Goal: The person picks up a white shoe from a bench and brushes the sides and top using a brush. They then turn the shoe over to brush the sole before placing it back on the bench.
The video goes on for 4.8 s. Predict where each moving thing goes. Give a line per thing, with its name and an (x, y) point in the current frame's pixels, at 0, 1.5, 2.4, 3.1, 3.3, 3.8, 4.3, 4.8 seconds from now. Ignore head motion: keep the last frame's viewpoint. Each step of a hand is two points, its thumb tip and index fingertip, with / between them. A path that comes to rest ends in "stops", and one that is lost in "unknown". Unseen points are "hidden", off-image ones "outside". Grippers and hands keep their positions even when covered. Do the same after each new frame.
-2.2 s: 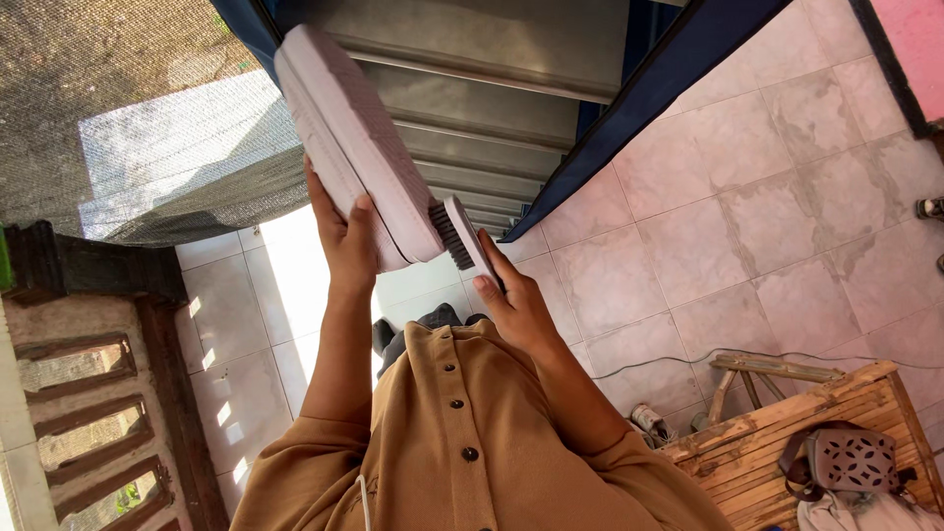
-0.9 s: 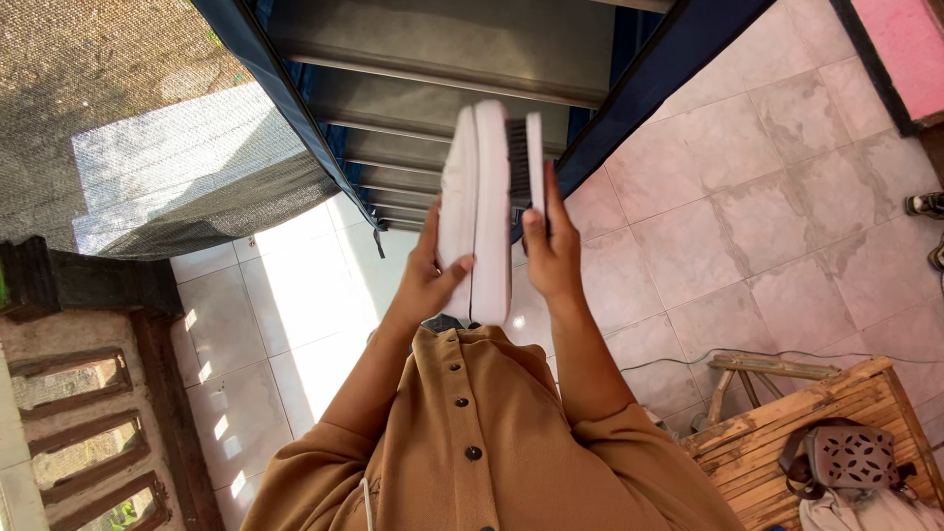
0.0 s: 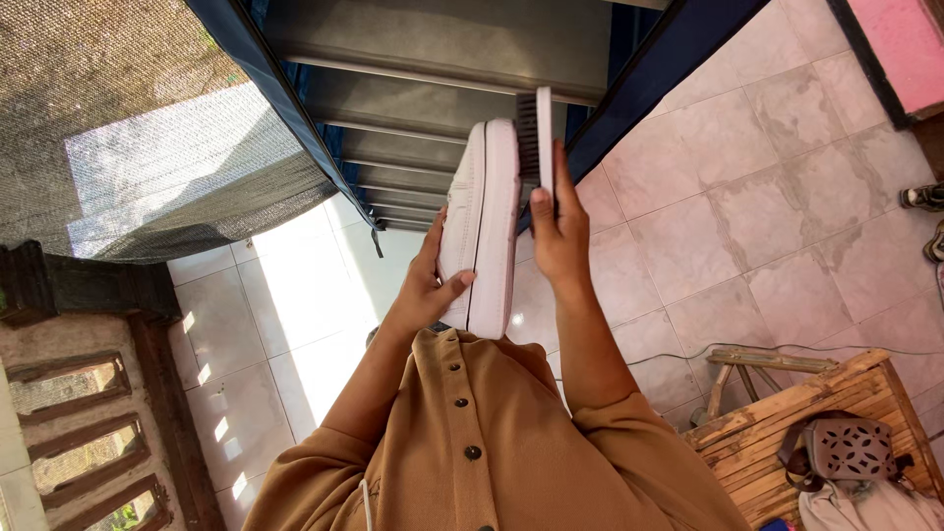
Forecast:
white sneaker: (479, 229) (379, 188) (251, 199) (320, 221) (375, 263) (406, 266) (433, 250) (399, 259)
shoe brush with black bristles: (540, 153) (437, 208) (330, 240) (370, 238) (412, 231) (448, 286) (462, 278) (429, 284)
left hand: (475, 274)/(443, 209) (386, 237)/(335, 189) (259, 251)/(210, 216) (320, 268)/(286, 220) (369, 303)/(339, 251) (396, 299)/(373, 247) (408, 279)/(404, 227) (374, 275)/(387, 228)
right hand: (533, 194)/(552, 145) (448, 244)/(456, 193) (348, 278)/(355, 229) (372, 275)/(389, 234) (411, 262)/(433, 224) (447, 318)/(467, 285) (453, 304)/(485, 280) (411, 304)/(447, 293)

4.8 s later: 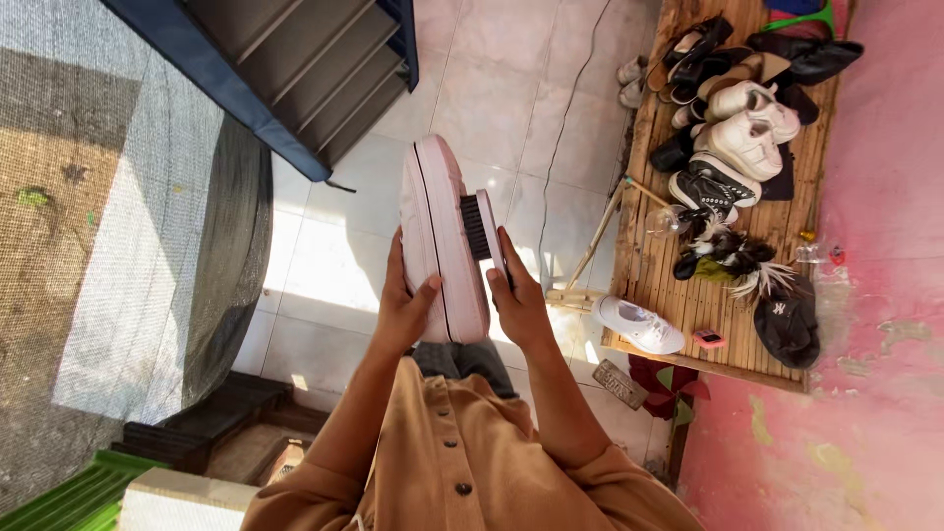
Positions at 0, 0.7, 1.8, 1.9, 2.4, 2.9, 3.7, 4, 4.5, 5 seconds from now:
white sneaker: (443, 240) (439, 269) (444, 289) (445, 290) (440, 277) (449, 291) (416, 234) (461, 283) (466, 284) (362, 168)
shoe brush with black bristles: (484, 235) (479, 259) (487, 264) (491, 265) (480, 275) (502, 259) (468, 294) (521, 241) (533, 234) (453, 286)
left hand: (439, 274)/(403, 224) (430, 305)/(404, 254) (433, 320)/(412, 268) (434, 321)/(415, 266) (426, 315)/(402, 259) (437, 329)/(413, 266) (406, 283)/(374, 226) (447, 329)/(425, 263) (449, 331)/(432, 260) (365, 223)/(320, 167)
right hand: (488, 266)/(504, 227) (479, 295)/(500, 259) (487, 297)/(509, 262) (484, 297)/(508, 261) (478, 311)/(505, 269) (497, 297)/(523, 257) (473, 332)/(495, 291) (516, 285)/(544, 252) (514, 273)/(547, 232) (459, 327)/(482, 283)

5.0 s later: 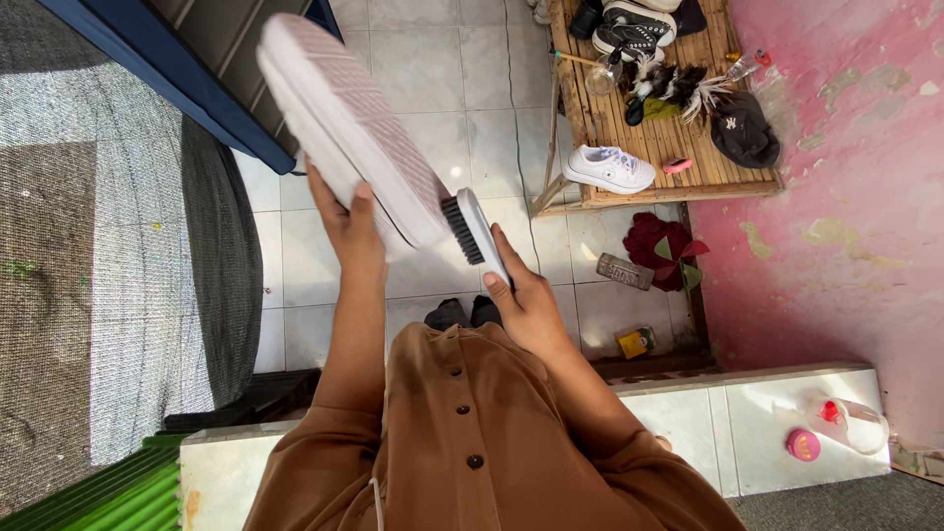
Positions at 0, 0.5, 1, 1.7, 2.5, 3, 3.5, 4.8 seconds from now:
white sneaker: (358, 137) (380, 136) (448, 160) (441, 173) (432, 176) (448, 151) (477, 135) (257, 11)
shoe brush with black bristles: (474, 236) (482, 221) (496, 203) (488, 221) (481, 180) (499, 167) (529, 137) (397, 59)
left hand: (374, 189)/(318, 147) (392, 194)/(329, 155) (459, 214)/(400, 163) (461, 224)/(402, 179) (449, 225)/(392, 175) (459, 204)/(408, 155) (481, 187)/(434, 130) (312, 71)/(215, 42)
right hand: (488, 274)/(501, 227) (489, 261)/(508, 212) (495, 251)/(520, 204) (502, 261)/(518, 212) (500, 219)/(516, 173) (519, 207)/(533, 159) (543, 172)/(557, 130) (441, 84)/(424, 30)

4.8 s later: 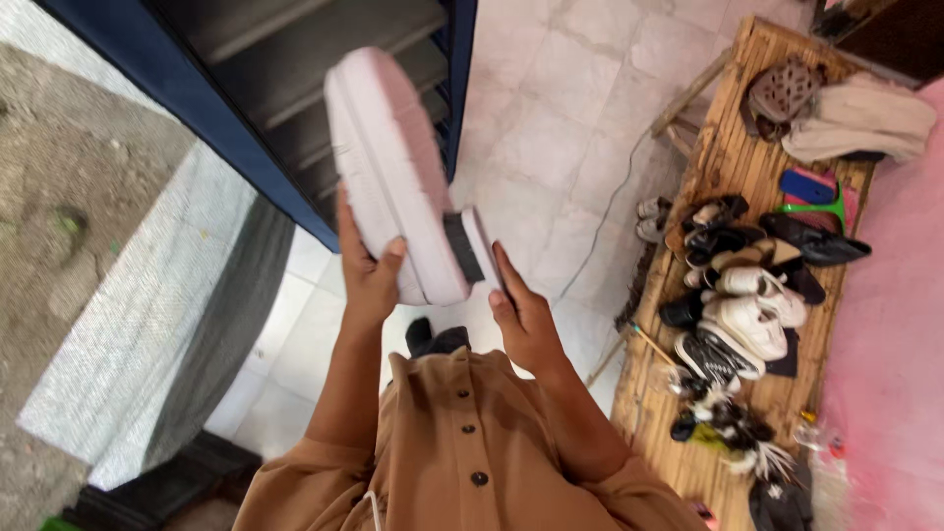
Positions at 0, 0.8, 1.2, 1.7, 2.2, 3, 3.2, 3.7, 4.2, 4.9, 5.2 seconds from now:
white sneaker: (394, 180) (267, 230) (382, 220) (190, 238) (352, 230) (375, 213) (405, 211) (408, 230) (378, 245) (367, 245) (366, 240)
shoe brush with black bristles: (474, 251) (369, 255) (424, 164) (367, 267) (401, 174) (489, 139) (478, 112) (475, 119) (420, 148) (411, 180) (408, 220)
left hand: (405, 237)/(354, 180) (303, 284)/(230, 253) (394, 274)/(334, 225) (241, 288)/(156, 276) (361, 289)/(307, 240) (391, 280)/(317, 232) (414, 281)/(349, 233) (373, 271)/(374, 229) (364, 272)/(339, 218) (358, 269)/(330, 216) (339, 273)/(333, 216)
right hand: (495, 288)/(505, 240) (401, 288)/(395, 241) (435, 203)/(439, 158) (402, 292)/(390, 244) (419, 216)/(417, 168) (457, 200)/(466, 195) (461, 196)/(434, 142) (450, 154)/(431, 140) (425, 186)/(440, 176) (424, 220)/(442, 204) (419, 237)/(423, 206)

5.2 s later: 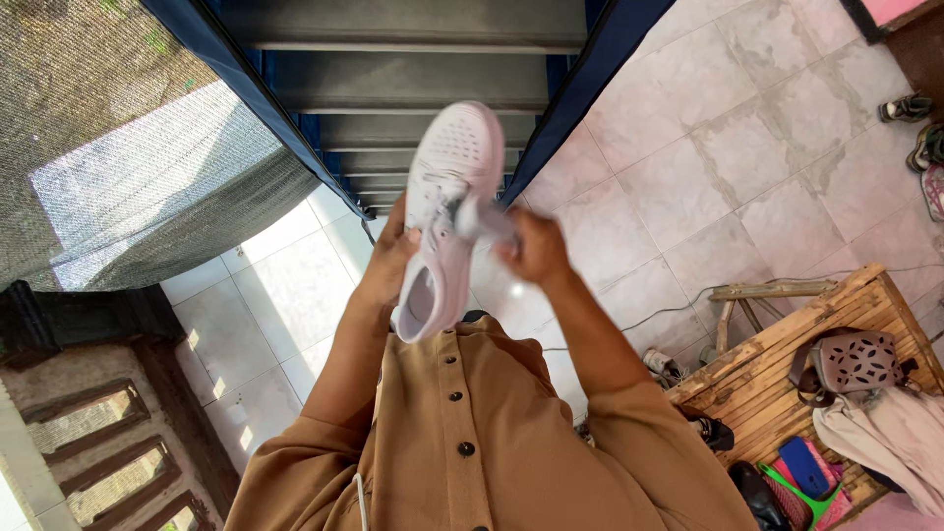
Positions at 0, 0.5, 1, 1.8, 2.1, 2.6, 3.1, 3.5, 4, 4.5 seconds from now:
white sneaker: (447, 218) (395, 168) (417, 187) (440, 229) (417, 210) (434, 228) (413, 228) (382, 220) (391, 203) (398, 201)
shoe brush with black bristles: (485, 220) (455, 271) (466, 260) (479, 233) (460, 230) (486, 193) (463, 196) (427, 237) (435, 205) (445, 181)
left hand: (418, 234)/(423, 186) (365, 178)/(374, 146) (384, 201)/(384, 169) (415, 241)/(406, 194) (398, 231)/(378, 177) (416, 243)/(396, 190) (394, 242)/(380, 182) (362, 237)/(345, 185) (359, 217)/(356, 171) (368, 216)/(362, 166)
right hand: (490, 239)/(503, 214) (472, 296)/(481, 280) (478, 285)/(484, 270) (484, 258)/(481, 245) (470, 256)/(469, 249) (485, 230)/(487, 225) (456, 224)/(460, 212) (433, 261)/(437, 232) (439, 240)/(444, 216) (451, 214)/(459, 178)

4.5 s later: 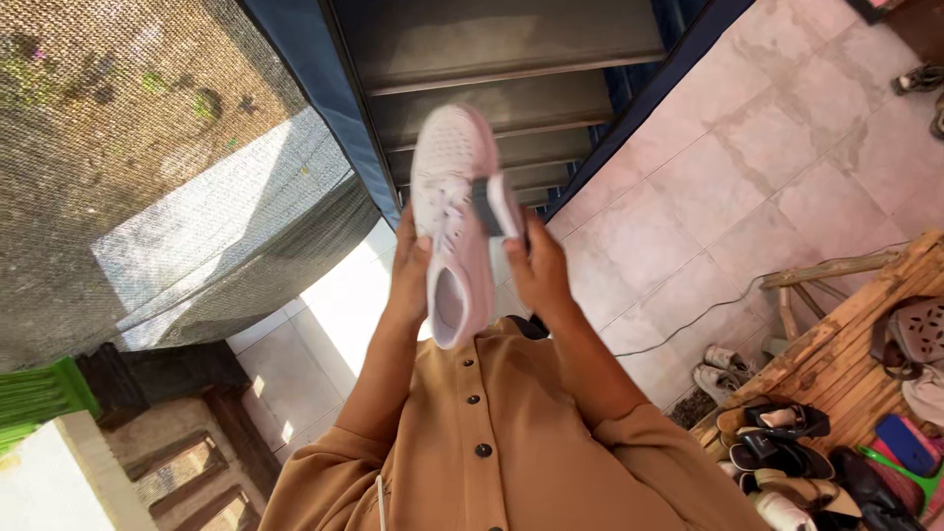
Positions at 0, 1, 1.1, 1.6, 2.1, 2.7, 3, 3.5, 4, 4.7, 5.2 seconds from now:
white sneaker: (453, 226) (470, 244) (472, 247) (462, 247) (485, 233) (449, 218) (477, 224) (479, 220) (495, 225) (510, 238) (510, 229)
shoe brush with black bristles: (499, 208) (531, 202) (537, 194) (521, 207) (552, 208) (518, 225) (534, 205) (531, 225) (544, 230) (591, 179) (529, 243)
left hand: (426, 238)/(421, 193) (458, 263)/(432, 202) (460, 268)/(436, 205) (470, 270)/(420, 205) (460, 277)/(440, 209) (429, 250)/(407, 193) (460, 260)/(449, 205) (460, 252)/(448, 202) (476, 260)/(466, 204) (490, 278)/(485, 218) (497, 274)/(495, 222)
right hand: (503, 240)/(511, 205) (529, 230)/(533, 201) (533, 227)/(543, 194) (521, 240)/(540, 203) (524, 245)/(519, 222) (526, 257)/(527, 236) (528, 236)/(546, 207) (531, 258)/(548, 228) (544, 259)/(561, 221) (582, 211)/(600, 187) (531, 274)/(556, 229)

